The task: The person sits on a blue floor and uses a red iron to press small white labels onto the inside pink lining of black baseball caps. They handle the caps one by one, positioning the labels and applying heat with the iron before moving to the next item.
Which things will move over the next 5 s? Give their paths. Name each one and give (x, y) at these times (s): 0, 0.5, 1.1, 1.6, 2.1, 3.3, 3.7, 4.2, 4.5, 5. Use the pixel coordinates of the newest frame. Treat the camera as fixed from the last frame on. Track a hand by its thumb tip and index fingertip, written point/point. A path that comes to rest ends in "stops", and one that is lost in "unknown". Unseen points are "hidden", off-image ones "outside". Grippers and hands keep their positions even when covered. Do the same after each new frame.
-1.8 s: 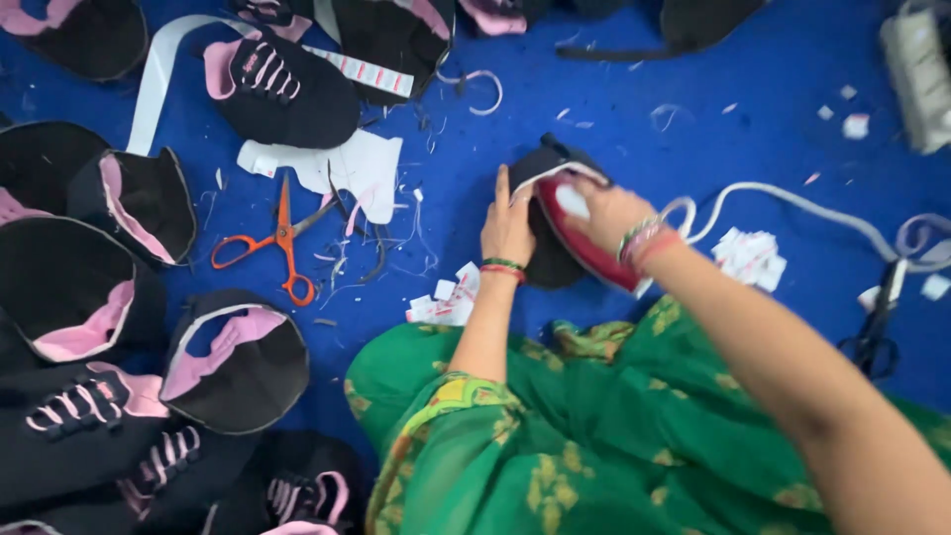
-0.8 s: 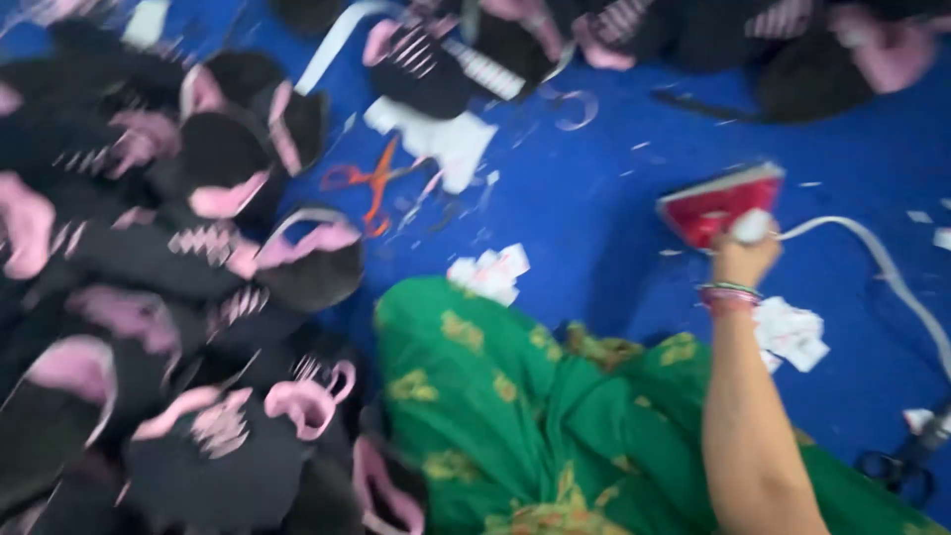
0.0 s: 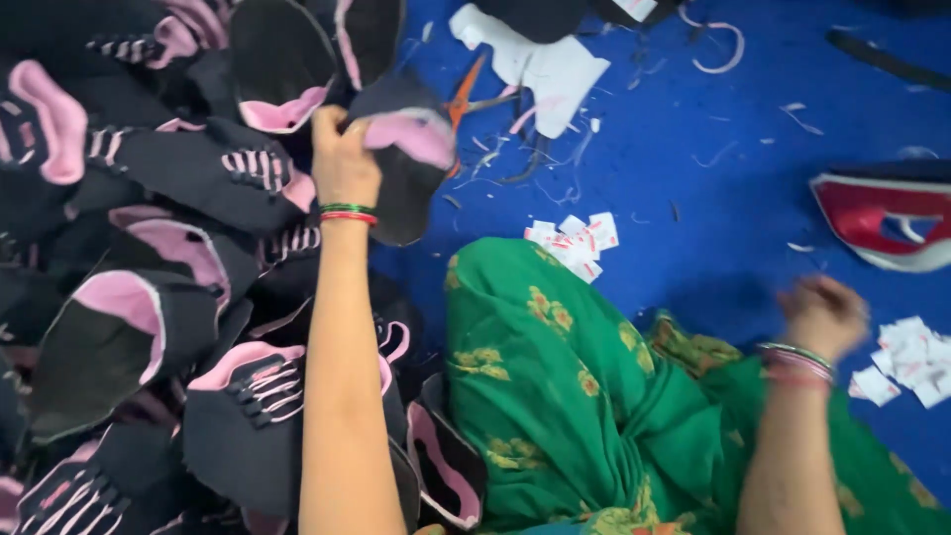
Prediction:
red and white iron: (889, 217) (889, 217) (889, 217) (889, 217) (889, 217) (889, 217) (889, 217) (921, 220) (775, 274) (766, 262)
black shoe upper with pink lining: (398, 156) (715, 225) (755, 229) (717, 219) (718, 225) (723, 211) (718, 210) (714, 215) (715, 207) (729, 210)
small white label: hidden hidden hidden (879, 311) (697, 225) (733, 191) (728, 197) stops
left hand: (362, 145)/(370, 121) (684, 199)/(705, 182) (706, 209)/(731, 196) (688, 241)/(709, 232) (693, 218)/(706, 209) (697, 216)/(724, 190) (695, 219)/(719, 192) (691, 217)/(711, 191) (683, 219)/(712, 194) (678, 220)/(711, 192)
right hand: (809, 285)/(817, 283) (817, 341)/(829, 332) (894, 412)/(908, 420) (902, 325)/(912, 321) (721, 243)/(739, 223) (718, 234)/(736, 199) (724, 244)/(743, 217) (909, 230)/outside (760, 259)/(802, 217) (750, 232)/(789, 204)

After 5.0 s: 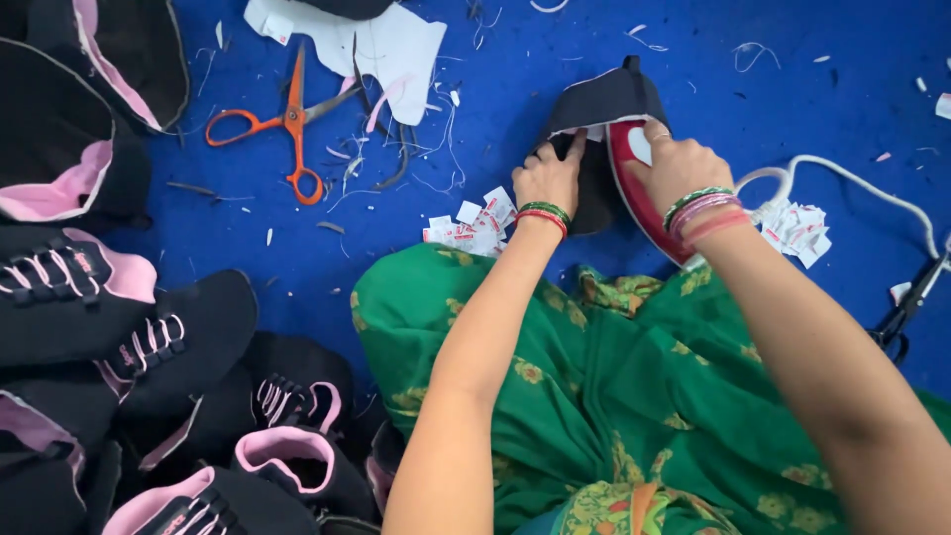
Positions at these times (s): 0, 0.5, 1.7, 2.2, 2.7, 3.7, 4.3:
red and white iron: (651, 186) (638, 164) (645, 158) (644, 168) (635, 170) (745, 164) (769, 81)
small white label: (594, 132) hidden (580, 116) (580, 116) hidden hidden hidden
left hand: (559, 166)/(580, 129) (564, 164)/(567, 115) (568, 178)/(561, 109) (556, 175)/(563, 104) (558, 181)/(565, 113) (584, 69)/(581, 57) (228, 20)/outside
right hand: (628, 163)/(653, 123) (615, 146)/(632, 107) (618, 145)/(642, 101) (620, 148)/(651, 106) (610, 162)/(634, 115) (737, 164)/(773, 144) (759, 120)/(789, 75)

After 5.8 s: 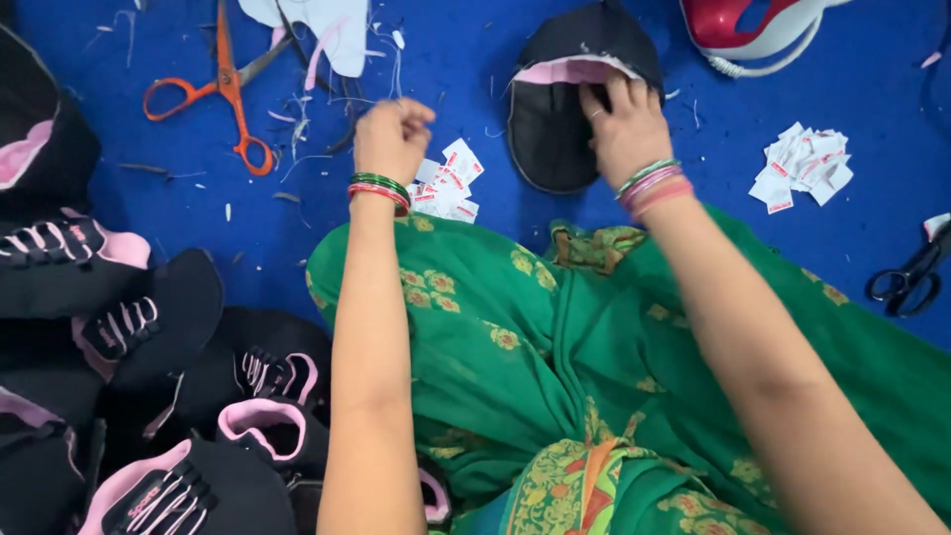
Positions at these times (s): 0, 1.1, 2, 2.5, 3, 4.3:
red and white iron: (750, 22) (750, 22) (750, 22) (750, 22) (750, 22) (622, 99)
black shoe upper with pink lining: (580, 101) (580, 110) (574, 102) (584, 80) (578, 86) (572, 80)
small white label: hidden (545, 144) (594, 70) (570, 52) (565, 58) (554, 55)
left hand: (420, 128)/(430, 114) (537, 134)/(546, 128) (573, 69)/(579, 66) (560, 99)/(576, 63) (559, 104)/(569, 76) (560, 106)/(566, 68)
right hand: (585, 143)/(580, 86) (581, 143)/(577, 102) (585, 145)/(582, 85) (597, 112)/(591, 57) (595, 111)/(587, 68) (593, 79)/(620, 32)

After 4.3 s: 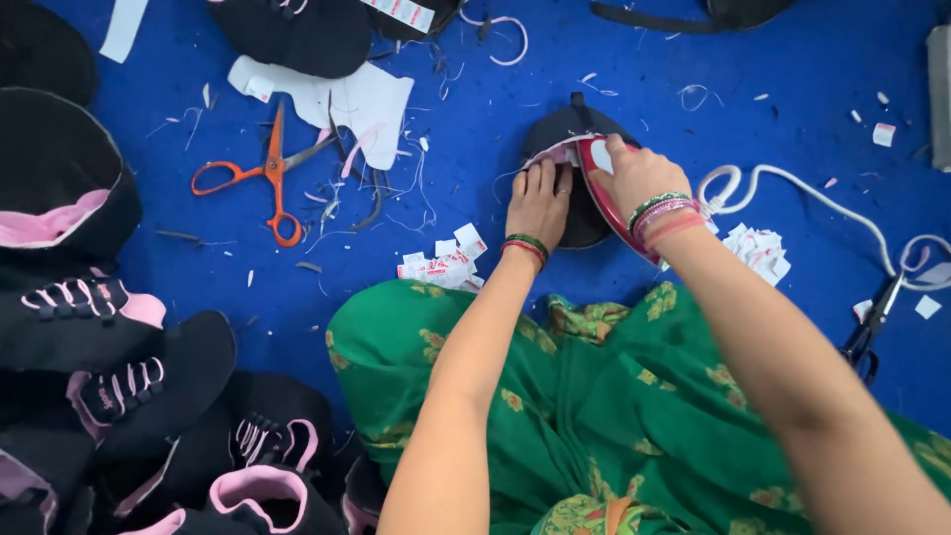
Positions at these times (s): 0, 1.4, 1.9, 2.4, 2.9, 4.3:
red and white iron: (617, 193) (640, 204) (612, 193) (621, 196) (628, 201) (701, 241)
black shoe upper with pink lining: (574, 174) (583, 172) (578, 175) (577, 173) (583, 174) (560, 132)
left hand: (560, 194)/(565, 162) (559, 201)/(548, 149) (558, 206)/(551, 149) (555, 206)/(548, 153) (548, 202)/(564, 158) (541, 77)/(538, 64)
right hand: (593, 176)/(616, 139) (615, 181)/(637, 146) (587, 172)/(611, 141) (592, 174)/(621, 149) (603, 175)/(635, 149) (677, 207)/(706, 187)

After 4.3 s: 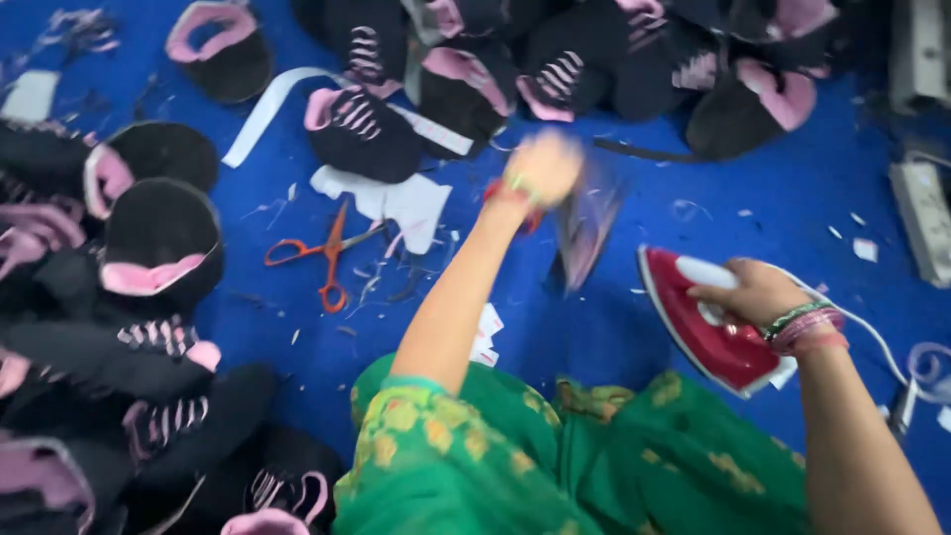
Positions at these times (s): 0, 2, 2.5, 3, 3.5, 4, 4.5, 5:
red and white iron: (710, 320) (713, 232) stops
black shoe upper with pink lining: (161, 241) (592, 305) (597, 299) (597, 297) (598, 289) (595, 289) (598, 284) (596, 281)
small white label: hidden hidden hidden (556, 312) (603, 277) (600, 274) (594, 267) (593, 266)
left hand: (568, 181)/(567, 172) outside (492, 331)/(501, 316) (547, 309)/(550, 302) (598, 265)/(609, 258) (591, 265)/(594, 259) (583, 300)/(588, 270) (580, 310)/(583, 269)
right hand: (691, 291)/(719, 278) (615, 318)/(646, 290) (570, 330)/(578, 284) (574, 331)/(597, 281) (583, 324)/(606, 281) (581, 325)/(598, 279) (590, 323)/(595, 272) (640, 301)/(661, 283)

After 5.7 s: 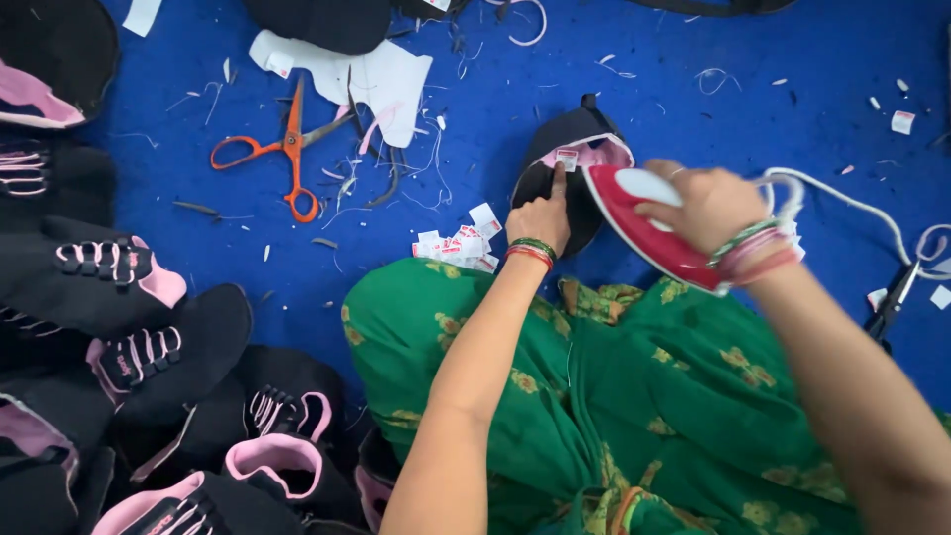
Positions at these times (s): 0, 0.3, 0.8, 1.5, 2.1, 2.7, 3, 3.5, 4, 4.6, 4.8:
red and white iron: (654, 223) (629, 183) (621, 201) (607, 197) (606, 207) (641, 222) (606, 176) (629, 185) (637, 199) (616, 197) (623, 187)
black shoe upper with pink lining: (571, 175) (572, 177) (571, 181) (571, 176) (581, 180) (578, 170) (584, 167) (585, 168) (599, 167) (587, 167) (587, 165)
left hand: (552, 212)/(557, 159) (554, 207)/(558, 160) (553, 206)/(559, 163) (550, 203)/(557, 169) (534, 200)/(546, 153) (538, 199)/(543, 153) (544, 189)/(555, 148) (545, 194)/(551, 149) (555, 183)/(565, 150) (549, 186)/(559, 145) (542, 182)/(558, 148)
right hand: (635, 212)/(646, 168) (610, 183)/(604, 149) (630, 186)/(626, 168) (619, 169)/(609, 144) (615, 200)/(602, 153) (650, 203)/(641, 171) (619, 147)/(610, 123) (638, 146)/(636, 124) (645, 192)/(648, 155) (624, 185)/(619, 161) (631, 157)/(631, 139)

